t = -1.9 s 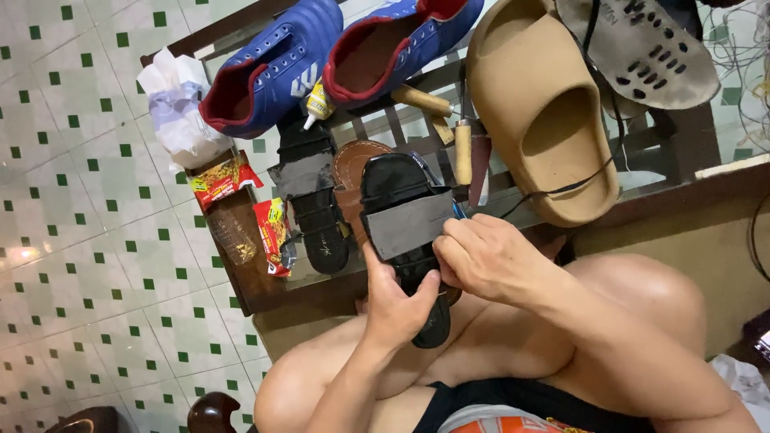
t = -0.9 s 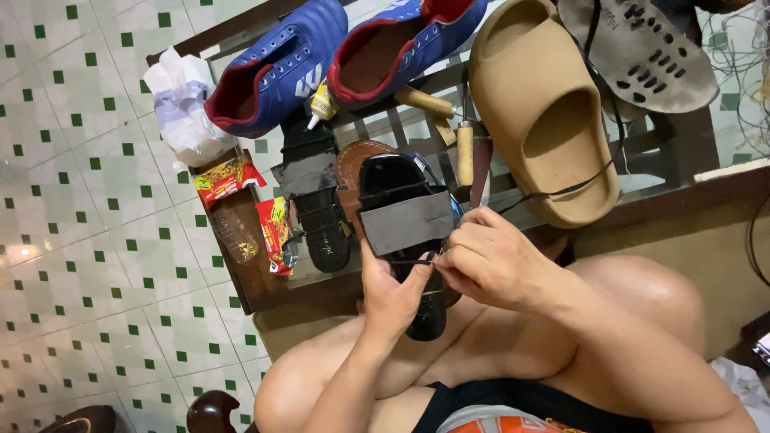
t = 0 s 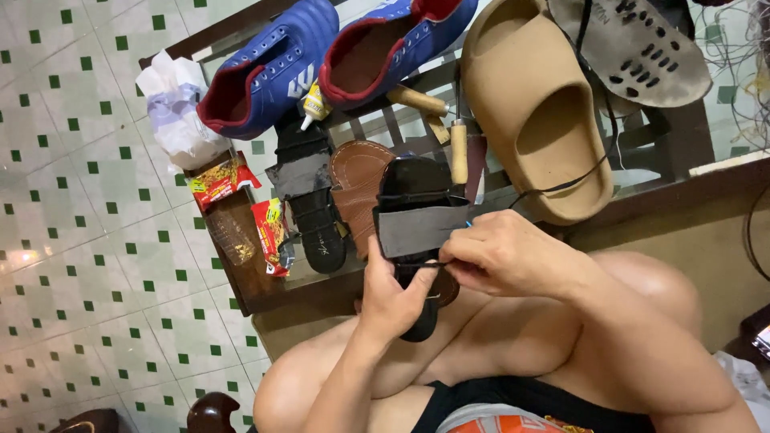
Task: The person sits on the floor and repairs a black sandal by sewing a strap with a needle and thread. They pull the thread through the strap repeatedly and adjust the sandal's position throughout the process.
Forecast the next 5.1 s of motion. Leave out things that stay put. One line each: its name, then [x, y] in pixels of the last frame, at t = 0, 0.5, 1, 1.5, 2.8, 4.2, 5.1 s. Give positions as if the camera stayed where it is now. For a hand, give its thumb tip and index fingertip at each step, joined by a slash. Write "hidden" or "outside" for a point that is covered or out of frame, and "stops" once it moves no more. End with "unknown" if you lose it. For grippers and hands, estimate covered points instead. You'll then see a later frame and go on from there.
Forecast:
black sandal with gray strap: [416, 241] [414, 244] [403, 244] [420, 246] [411, 242] [380, 231] [374, 240]
long black cord: [559, 188] [556, 186] [545, 189] [552, 175] [541, 248] [600, 226] [545, 177]
left hand: [438, 266]/[411, 236] [432, 264]/[412, 236] [422, 261]/[387, 220] [436, 262]/[410, 242] [420, 257]/[398, 228] [390, 245]/[369, 215] [383, 255]/[360, 227]
right hand: [448, 264]/[455, 265] [443, 253]/[452, 247] [439, 264]/[438, 260] [457, 264]/[506, 264] [593, 265]/[586, 269] [726, 234]/[697, 242] [424, 250]/[427, 256]

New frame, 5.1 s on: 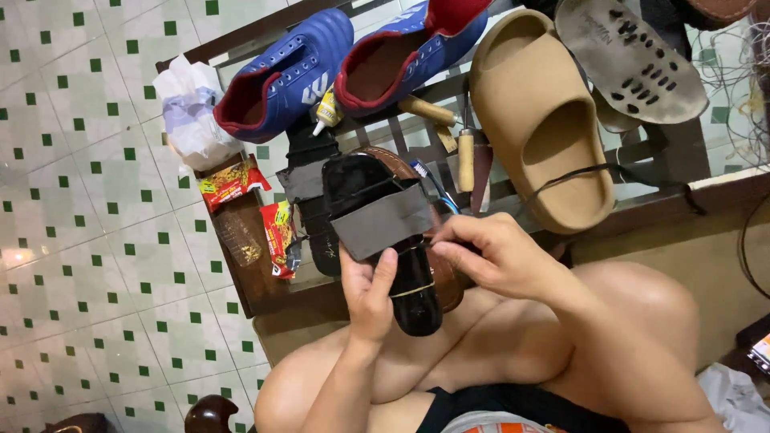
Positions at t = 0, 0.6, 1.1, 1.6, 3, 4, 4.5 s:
black sandal with gray strap: [384, 241] [388, 245] [403, 247] [406, 250] [388, 242] [417, 257] [426, 257]
long black cord: [556, 182] [562, 202] [559, 202] [554, 201] [564, 202] [561, 209] [561, 212]
left hand: [393, 255]/[371, 227] [392, 256]/[373, 222] [397, 259]/[386, 223] [400, 257]/[392, 224] [428, 264]/[379, 229] [424, 288]/[423, 245] [432, 297]/[431, 248]
right hand: [435, 251]/[438, 256] [442, 243]/[433, 247] [433, 251]/[436, 255] [442, 258]/[438, 256] [443, 268]/[451, 276] [442, 265]/[434, 259] [441, 276]/[448, 275]

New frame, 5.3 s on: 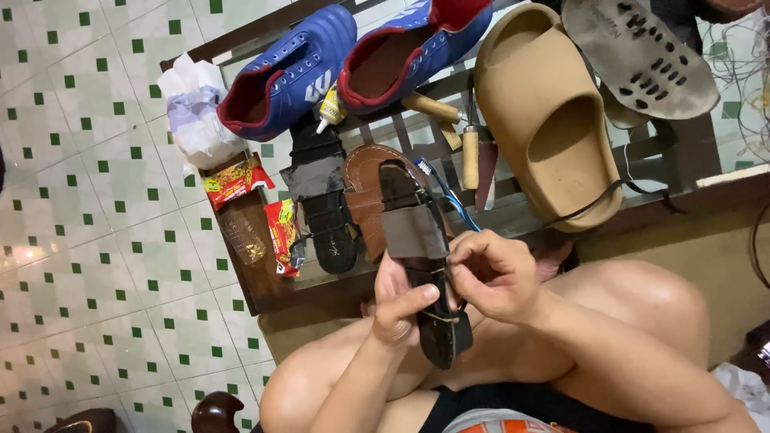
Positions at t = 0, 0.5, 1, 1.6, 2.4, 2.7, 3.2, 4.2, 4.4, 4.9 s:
black sandal with gray strap: [419, 256] [412, 253] [408, 250] [396, 251] [398, 249] [406, 250] stops
left hand: [434, 295]/[416, 250] [442, 295]/[397, 241] [435, 287]/[380, 248] [430, 286]/[377, 242] [435, 283]/[379, 239] [436, 280]/[378, 246] [424, 275]/[386, 235] [436, 274]/[389, 237] stops
right hand: [449, 269]/[454, 266] [460, 270]/[451, 272] [450, 276]/[448, 262] [450, 264]/[449, 262] [450, 272]/[449, 257] [442, 276]/[454, 276] [456, 270]/[454, 275] [442, 280]/[459, 298] [446, 287]/[465, 298] [440, 263]/[447, 265]

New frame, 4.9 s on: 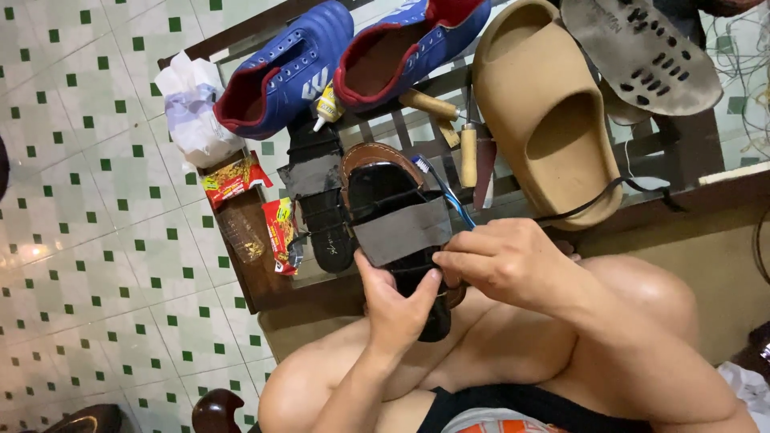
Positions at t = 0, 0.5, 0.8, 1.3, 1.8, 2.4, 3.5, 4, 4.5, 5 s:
black sandal with gray strap: [403, 247] [407, 248] [405, 247] [408, 248] [412, 247] [420, 247] [407, 245] [404, 244] [380, 237] [373, 237]
long black cord: [553, 218] [554, 218] [553, 218] [553, 220] [565, 217] [566, 218] [569, 213] [580, 216] [515, 247] [546, 248]
left hand: [441, 278]/[392, 238] [435, 278]/[385, 244] [439, 274]/[392, 240] [446, 266]/[402, 243] [450, 266]/[403, 240] [453, 281]/[412, 232] [433, 262]/[397, 235] [434, 261]/[398, 238] [399, 255]/[367, 227] [392, 253]/[361, 226]
right hand: [440, 264]/[446, 266] [442, 273]/[442, 262] [441, 254]/[443, 252] [442, 269]/[442, 263] [459, 257]/[439, 248] [459, 262]/[460, 266] [461, 264]/[452, 260] [470, 276]/[503, 280] [564, 249]/[584, 262] [676, 267]/[672, 277]

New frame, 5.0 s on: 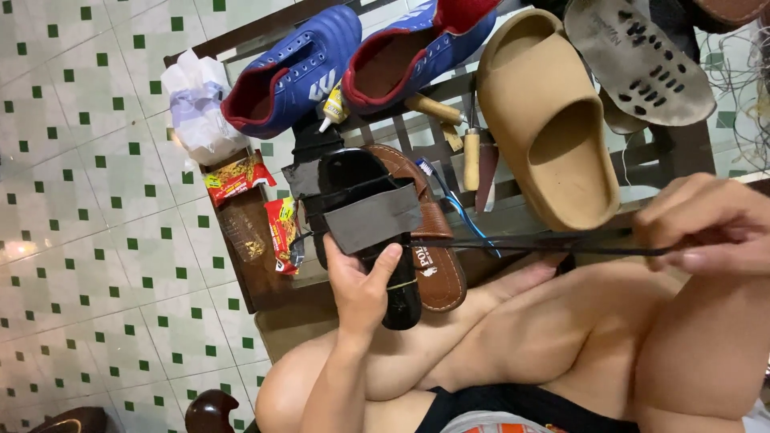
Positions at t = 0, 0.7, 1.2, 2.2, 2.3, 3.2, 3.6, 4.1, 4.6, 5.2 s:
black sandal with gray strap: [374, 235] [369, 227] [378, 236] [390, 237] [393, 237] [418, 256] [423, 256] [422, 255] [417, 253] [411, 249]
long black cord: [547, 247] [560, 180] [540, 180] [531, 191] [533, 192] [443, 317] [447, 317] [450, 314] [454, 305] [454, 297]
left hand: [393, 250]/[362, 223] [389, 249]/[356, 213] [401, 251]/[364, 222] [431, 264]/[381, 228] [431, 263]/[383, 227] [418, 290]/[423, 248] [422, 289]/[427, 251] [432, 293]/[420, 247] [440, 293]/[408, 240] [436, 288]/[395, 232]
right hand: [677, 265]/[672, 275] [480, 238]/[464, 188] [430, 262]/[422, 251] [445, 262]/[435, 254] [445, 254]/[434, 250] [443, 273]/[435, 267] [436, 272]/[437, 271] [444, 268]/[448, 269] [474, 275]/[452, 270] [453, 260]/[453, 257]

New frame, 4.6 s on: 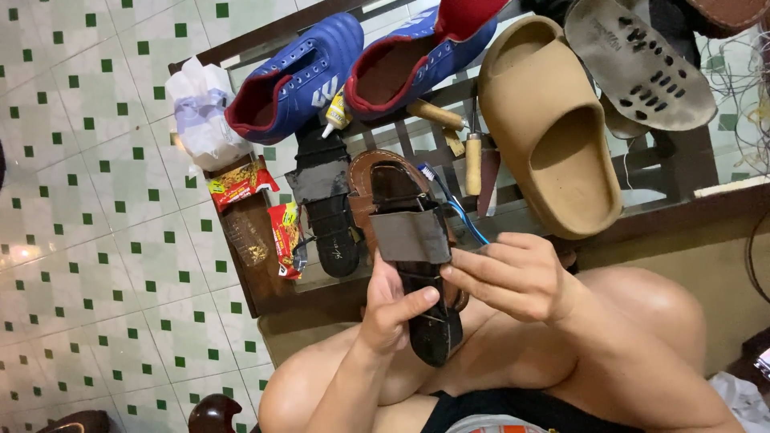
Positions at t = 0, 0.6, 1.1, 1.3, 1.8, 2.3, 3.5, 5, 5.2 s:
black sandal with gray strap: [414, 256] [408, 253] [405, 250] [406, 248] [411, 243] [408, 242] [407, 248] [415, 234] [431, 234]
long black cord: [450, 308] [450, 300] [430, 264] [430, 267] [441, 256] [435, 261] [427, 273] [433, 257] hidden
left hand: [437, 296]/[405, 244] [433, 292]/[393, 236] [433, 284]/[387, 235] [436, 281]/[383, 237] [424, 269]/[433, 244] [431, 269]/[428, 259] [432, 272]/[430, 273] [438, 255]/[434, 256] [453, 262]/[455, 269]
right hand: [470, 278]/[448, 274] [449, 264]/[449, 260] [452, 271]/[445, 254] [439, 278]/[440, 281] [446, 273]/[455, 278] [448, 286]/[451, 277] [456, 302]/[447, 279] [444, 268]/[435, 254] [445, 247]/[449, 267]

